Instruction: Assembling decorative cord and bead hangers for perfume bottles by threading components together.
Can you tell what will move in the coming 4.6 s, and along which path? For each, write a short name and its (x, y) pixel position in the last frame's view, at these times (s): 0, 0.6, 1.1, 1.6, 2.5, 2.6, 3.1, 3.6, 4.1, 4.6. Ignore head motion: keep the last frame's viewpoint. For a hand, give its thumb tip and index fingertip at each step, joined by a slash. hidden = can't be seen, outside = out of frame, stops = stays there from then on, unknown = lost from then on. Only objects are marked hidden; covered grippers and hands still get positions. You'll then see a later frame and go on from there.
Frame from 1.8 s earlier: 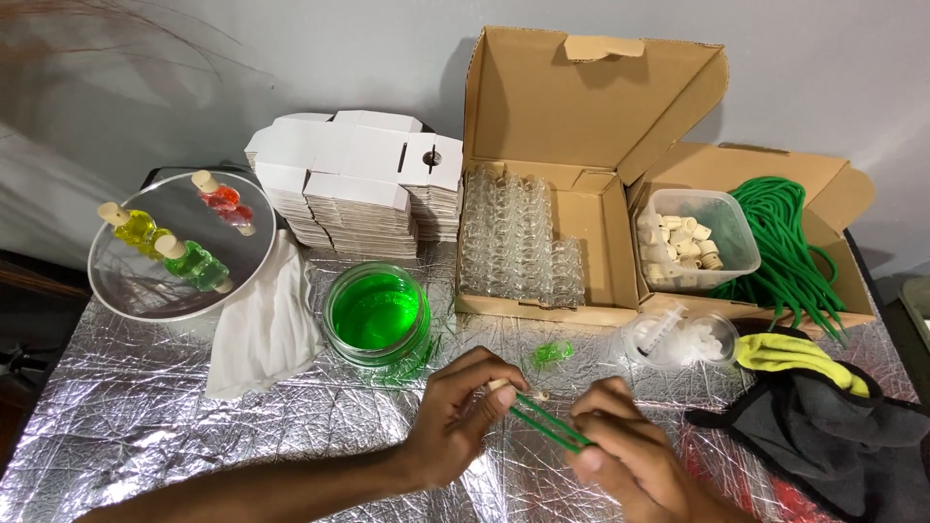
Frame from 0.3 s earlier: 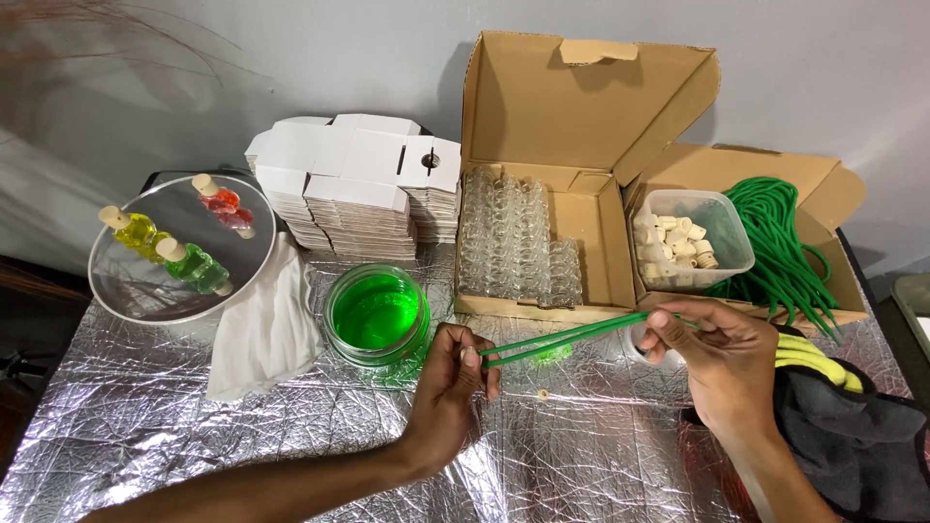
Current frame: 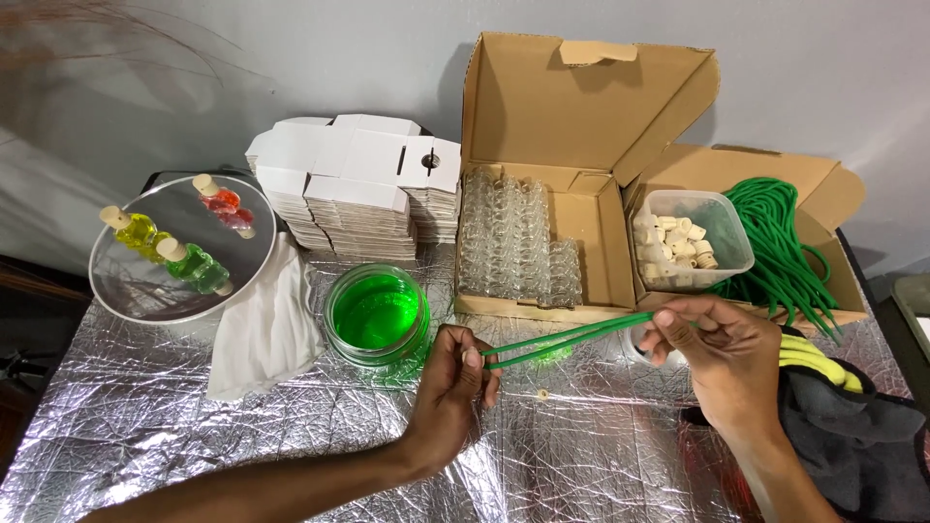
green cord: (570, 337) (561, 444) (557, 494) (555, 499) (563, 424) (569, 424) (584, 415) (575, 383) (593, 350) (596, 340)
wooden bottle cap: (481, 359) (518, 419) (520, 426) (520, 435) (520, 416) (524, 417) (516, 411) (504, 397) (492, 381) (495, 380)
left hand: (475, 349)/(479, 363) (540, 432)/(528, 420) (543, 444)/(531, 423) (539, 453)/(545, 416) (542, 439)/(532, 417) (543, 441)/(535, 415) (541, 427)/(522, 419) (524, 401)/(497, 405) (513, 377)/(529, 364) (517, 378)/(529, 369)
right hand: (661, 319)/(658, 315) (549, 489)/(553, 421) (551, 442)/(540, 432) (579, 438)/(527, 428) (538, 438)/(543, 412) (541, 429)/(534, 403) (551, 421)/(540, 405) (625, 375)/(618, 366) (680, 317)/(674, 308) (681, 313)/(664, 299)

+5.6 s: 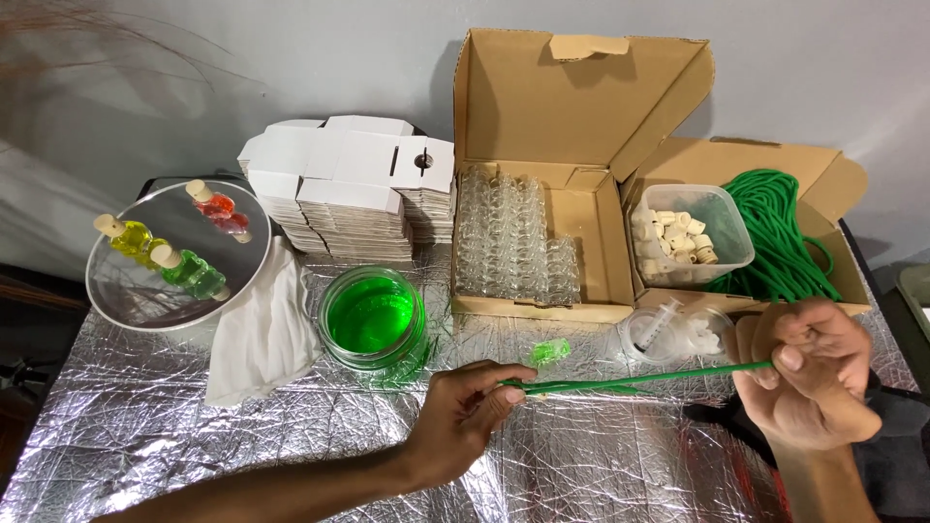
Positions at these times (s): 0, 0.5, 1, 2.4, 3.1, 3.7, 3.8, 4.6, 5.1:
green cord: (639, 379) (644, 398) (637, 421) (542, 433) (546, 411) (548, 434) (551, 430) (551, 415) (574, 431)
wooden bottle cap: hidden hidden hidden (523, 427) (517, 412) (529, 416) (533, 415) (528, 401) (503, 418)
left hand: (519, 392)/(535, 375) (531, 418)/(546, 405) (529, 418)/(538, 431) (547, 442)/(557, 385) (528, 414)/(538, 376) (539, 423)/(550, 385) (546, 424)/(554, 383) (547, 416)/(539, 405) (522, 429)/(517, 434)
right hand: (785, 357)/(778, 335) (815, 356)/(808, 362) (793, 403)/(774, 395) (544, 436)/(523, 422) (555, 424)/(535, 406) (551, 456)/(572, 442) (556, 440)/(565, 437) (578, 413)/(575, 433) (641, 457)/(638, 457)

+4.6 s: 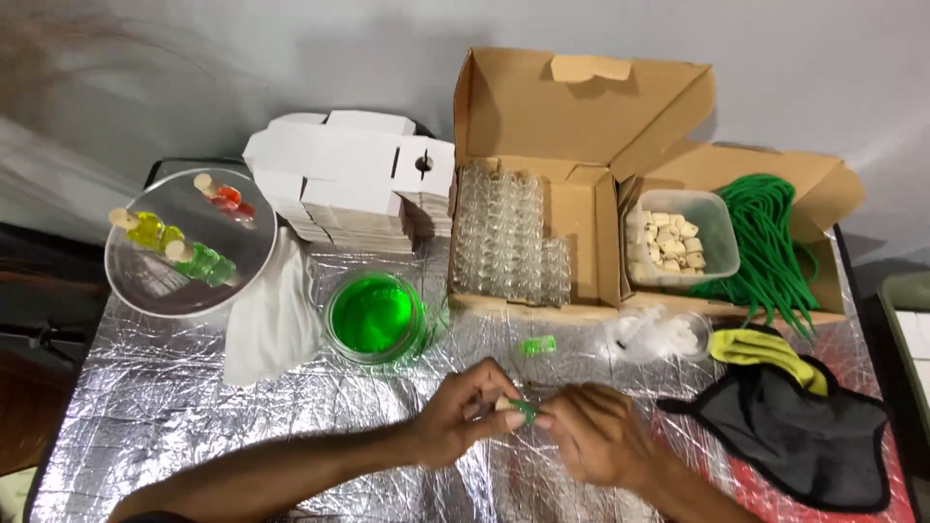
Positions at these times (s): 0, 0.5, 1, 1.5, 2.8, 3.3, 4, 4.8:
green cord: (526, 413) (544, 430) (521, 424) (520, 430) (476, 411) (439, 389) stops
wooden bottle cap: (504, 404) (481, 419) (454, 433) (429, 446) (411, 387) stops
small wooden bead: (526, 382) (526, 382) (526, 382) hidden hidden (540, 403) (526, 412) (524, 415)
left hand: (519, 418)/(514, 406) (496, 431)/(494, 431) (430, 451)/(456, 422) (533, 456)/(539, 433) (507, 423)/(513, 432) stops
right hand: (552, 408)/(548, 426) (600, 453)/(600, 450) (591, 447)/(561, 411) (549, 446)/(521, 415) (526, 418)/(520, 394) (551, 423)/(543, 408) (539, 430)/(530, 415) (527, 437)/(529, 421)

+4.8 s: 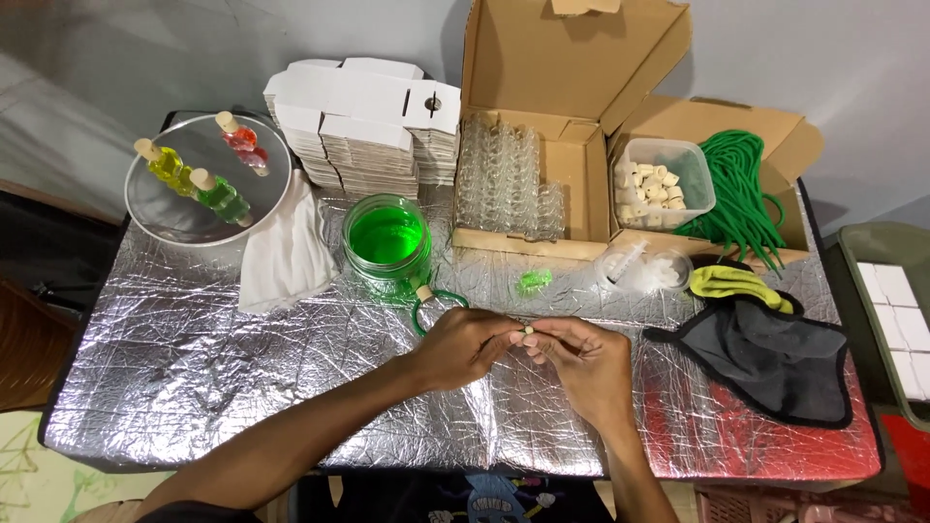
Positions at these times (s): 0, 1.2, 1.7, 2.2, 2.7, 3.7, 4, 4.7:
green cord: (449, 296) (450, 295) (571, 324) (612, 327) (548, 344) (558, 333) (558, 330) (542, 349)
wooden bottle cap: (424, 293) (426, 297) (452, 303) (479, 309) (508, 316) (502, 326) (504, 325) (506, 337)
left hand: (515, 327)/(522, 340) (511, 340)/(524, 317) (525, 341)/(520, 317) (521, 335)/(524, 319) (502, 325)/(529, 277) (503, 335)/(515, 300) (515, 319)/(517, 304) (504, 341)/(514, 317)
right hand: (532, 341)/(534, 328) (537, 335)/(543, 352) (631, 332)/(648, 360) (716, 342)/(726, 358) (553, 371)/(560, 329) (561, 356)/(537, 319) (538, 342)/(535, 323) (525, 360)/(518, 338)

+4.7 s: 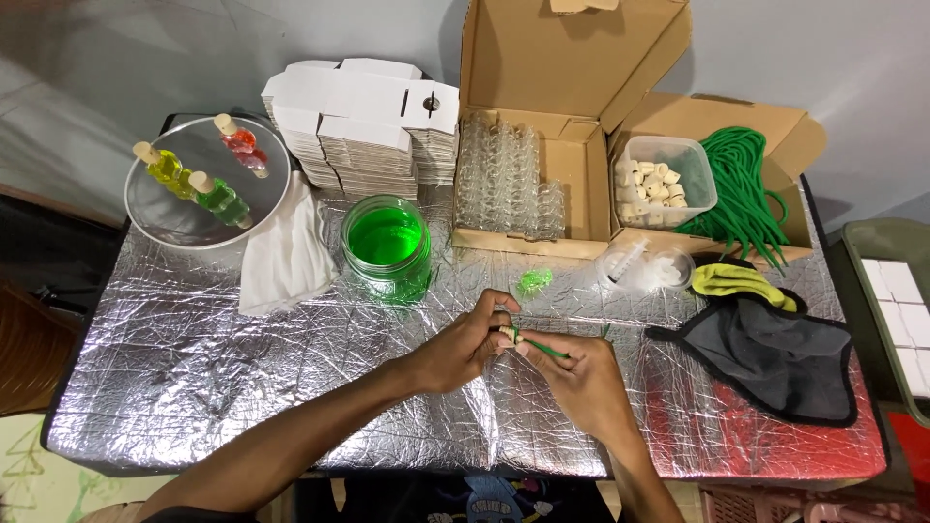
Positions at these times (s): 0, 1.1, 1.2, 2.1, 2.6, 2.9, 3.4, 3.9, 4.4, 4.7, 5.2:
green cord: (543, 347) (612, 271) (607, 265) (573, 261) (589, 303) (587, 309) (598, 310) (581, 330) (590, 329) (597, 331) (587, 311)
wooden bottle cap: (507, 336) (580, 280) (576, 275) (549, 268) (549, 266) (554, 273) (561, 265) (562, 280) stops
small wooden bead: (519, 340) (592, 270) (590, 264) (558, 258) (561, 259) (564, 260) (570, 262) hidden hidden hidden hidden
left hand: (505, 340)/(515, 315) (540, 317)/(532, 264) (541, 308)/(534, 268) (542, 281)/(539, 266) (540, 286)/(539, 270) (544, 291)/(548, 272) (546, 295)/(546, 272) (545, 301)/(546, 276) (545, 303)/(548, 278) (547, 301)/(548, 277) (538, 292)/(559, 278)
right hand: (526, 358)/(519, 336) (596, 275)/(564, 262) (593, 275)/(556, 252) (570, 270)/(529, 252) (565, 276)/(549, 260) (562, 277)/(558, 258) (566, 280)/(560, 265) (567, 306)/(544, 259) (566, 295)/(564, 278) (573, 290)/(548, 273) (588, 287)/(543, 275)

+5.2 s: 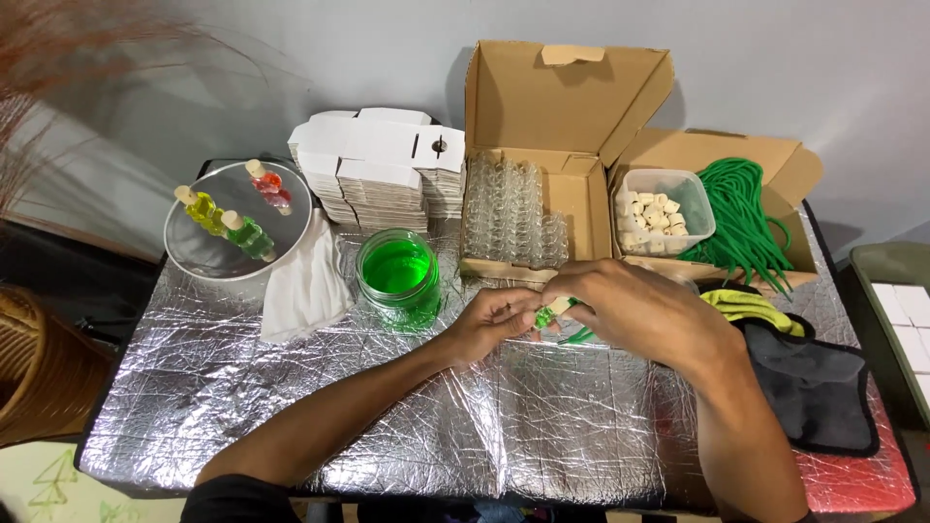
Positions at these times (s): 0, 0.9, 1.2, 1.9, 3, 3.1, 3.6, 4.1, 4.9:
green cord: (580, 334) (576, 341) (562, 333) (543, 338) (564, 330) (568, 332) (522, 292) (517, 287) (539, 291)
wooden bottle cap: (558, 305) (544, 298) (536, 289) (524, 287) (530, 286) (525, 290) (518, 290) (513, 286) (532, 295)
small glass bottle of green perfume: (545, 317) (530, 304) (524, 294) (508, 293) (516, 295) (513, 294) (501, 300) (496, 298) (522, 303)
left hand: (536, 318)/(557, 304) (538, 324)/(529, 294) (521, 296)/(548, 312) (527, 300)/(501, 283) (531, 317)/(527, 289) (531, 313)/(528, 286) (516, 315)/(523, 294) (516, 301)/(513, 287) (546, 324)/(534, 306)
right hand: (579, 311)/(538, 301) (572, 315)/(551, 308) (574, 303)/(548, 295) (543, 289)/(536, 281) (539, 287)/(527, 280) (528, 294)/(516, 285) (519, 306)/(507, 288) (495, 297)/(522, 311) (550, 282)/(548, 283)

